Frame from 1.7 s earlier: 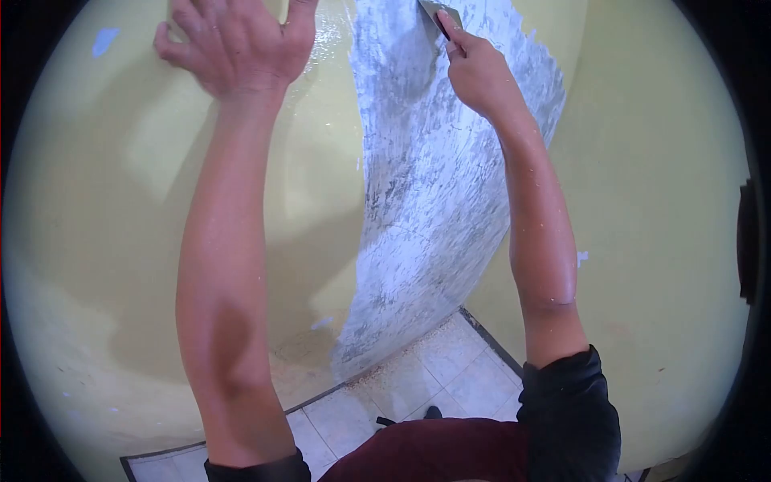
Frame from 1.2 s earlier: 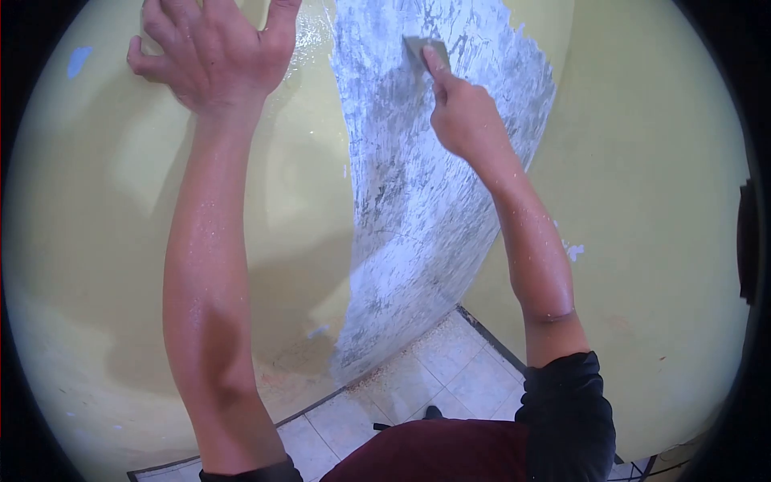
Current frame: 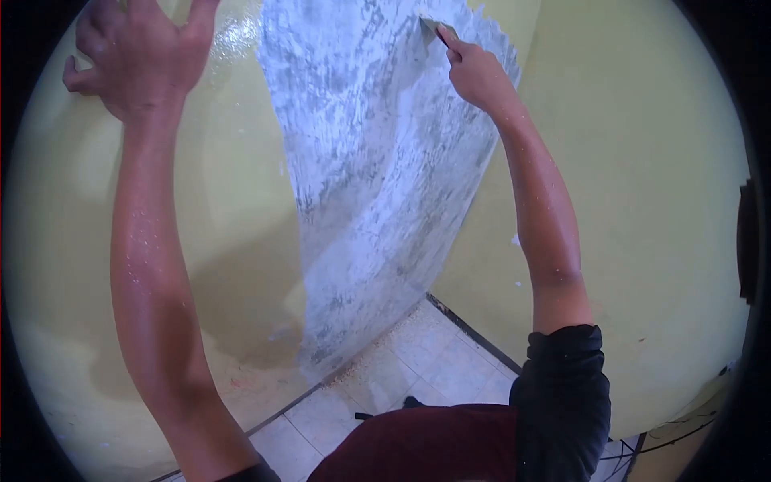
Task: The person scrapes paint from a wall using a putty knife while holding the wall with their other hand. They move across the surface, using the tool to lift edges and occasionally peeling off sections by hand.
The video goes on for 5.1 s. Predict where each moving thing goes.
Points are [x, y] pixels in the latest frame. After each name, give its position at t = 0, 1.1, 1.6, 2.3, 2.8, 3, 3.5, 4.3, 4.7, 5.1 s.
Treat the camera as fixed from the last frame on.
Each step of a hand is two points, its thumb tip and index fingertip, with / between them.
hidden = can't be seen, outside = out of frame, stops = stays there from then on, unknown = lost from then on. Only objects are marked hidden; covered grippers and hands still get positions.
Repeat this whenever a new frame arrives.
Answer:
metal putty knife with yellow handle: [443, 35] hidden [529, 381] [531, 418] [575, 406] [587, 397] [555, 391] [493, 376] [427, 358] [360, 248]
right hand: [453, 58]/[439, 32] [507, 416]/[504, 404] [530, 392]/[525, 382] [530, 424]/[528, 417] [575, 420]/[578, 405] [585, 411]/[593, 396] [576, 434]/[575, 432] [492, 382]/[494, 384] [425, 367]/[422, 369] [361, 259]/[358, 259]

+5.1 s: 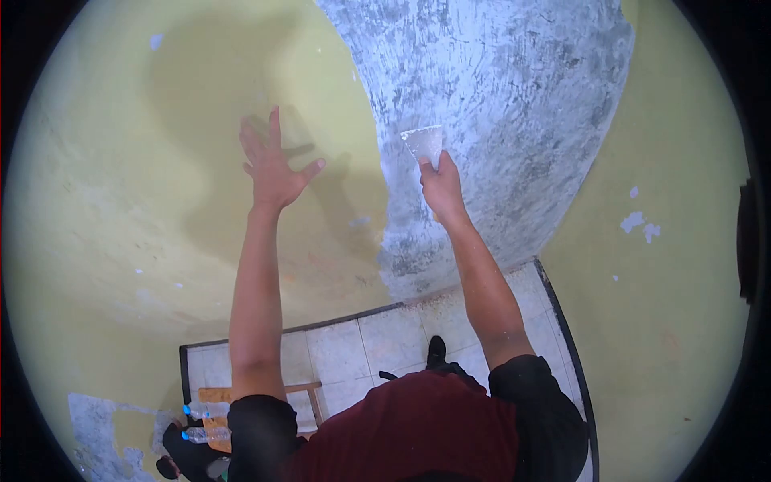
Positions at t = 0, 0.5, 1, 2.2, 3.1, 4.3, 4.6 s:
metal putty knife with yellow handle: [426, 152] [397, 96] [394, 65] outside outside outside outside
left hand: [324, 166]/[276, 114] [341, 148]/[277, 106] [339, 164]/[283, 118] [330, 186]/[286, 138] [333, 184]/[285, 135] stops
right hand: [423, 160]/[425, 162] [388, 93]/[392, 103] [387, 71]/[390, 84] outside/[401, 2] outside outside outside

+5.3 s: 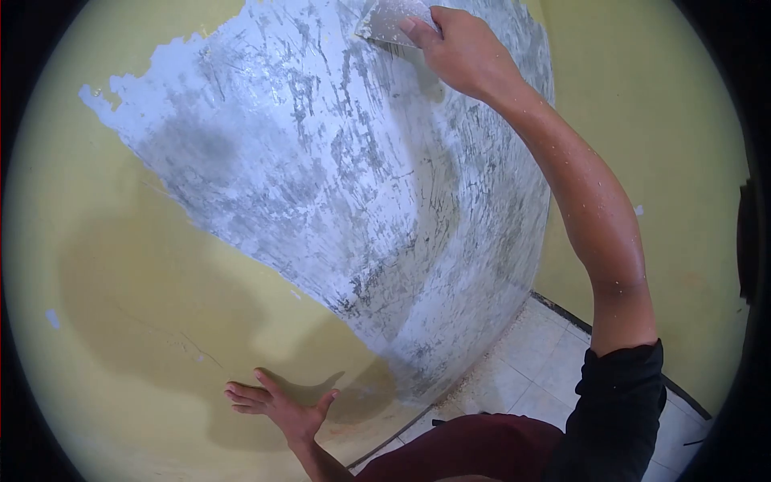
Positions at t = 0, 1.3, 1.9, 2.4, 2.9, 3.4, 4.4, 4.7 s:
metal putty knife with yellow handle: [407, 27] [414, 32] [406, 41] [414, 33] [417, 43] [412, 40] stops
right hand: [406, 24]/[433, 36] [406, 37]/[420, 59] [406, 38]/[422, 61] [411, 33]/[431, 56] [416, 41]/[430, 64] [415, 39]/[427, 61] [408, 43]/[426, 63] [408, 38]/[428, 58]

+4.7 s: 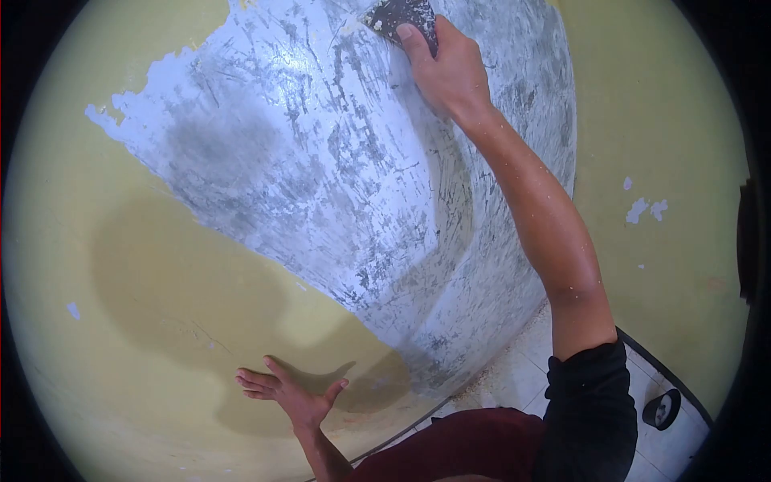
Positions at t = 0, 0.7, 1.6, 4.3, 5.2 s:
metal putty knife with yellow handle: [408, 27] hidden hidden [581, 415] [446, 274]
left hand: [346, 381]/[262, 360] [345, 380]/[261, 360] [346, 382]/[262, 361] [424, 470]/[406, 461] [352, 357]/[262, 356]
right hand: [401, 28]/[427, 46] [386, 39]/[409, 42] [362, 38]/[395, 47] [572, 423]/[572, 410] [451, 293]/[446, 268]

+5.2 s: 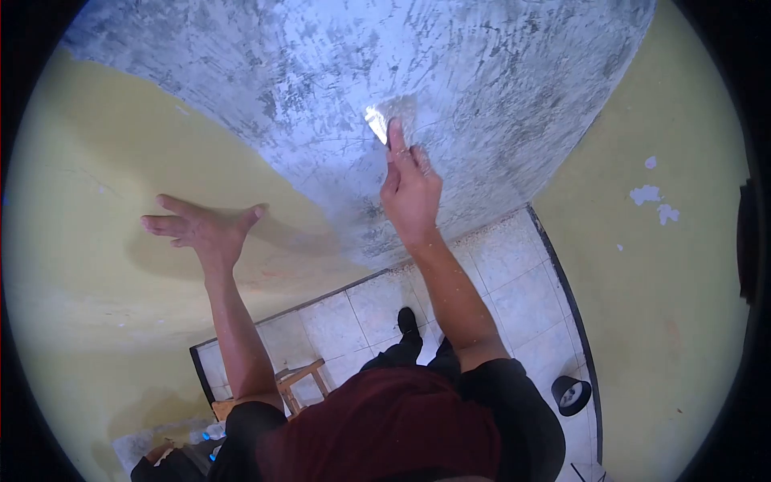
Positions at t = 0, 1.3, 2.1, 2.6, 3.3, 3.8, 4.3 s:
metal putty knife with yellow handle: [396, 130] [358, 147] [338, 130] [310, 123] outside [379, 61] [375, 112]
right hand: [396, 157]/[397, 123] [363, 185]/[357, 147] [338, 180]/[331, 132] [331, 181]/[316, 131] [311, 78]/[283, 14] [392, 131]/[392, 80] [383, 150]/[380, 105]

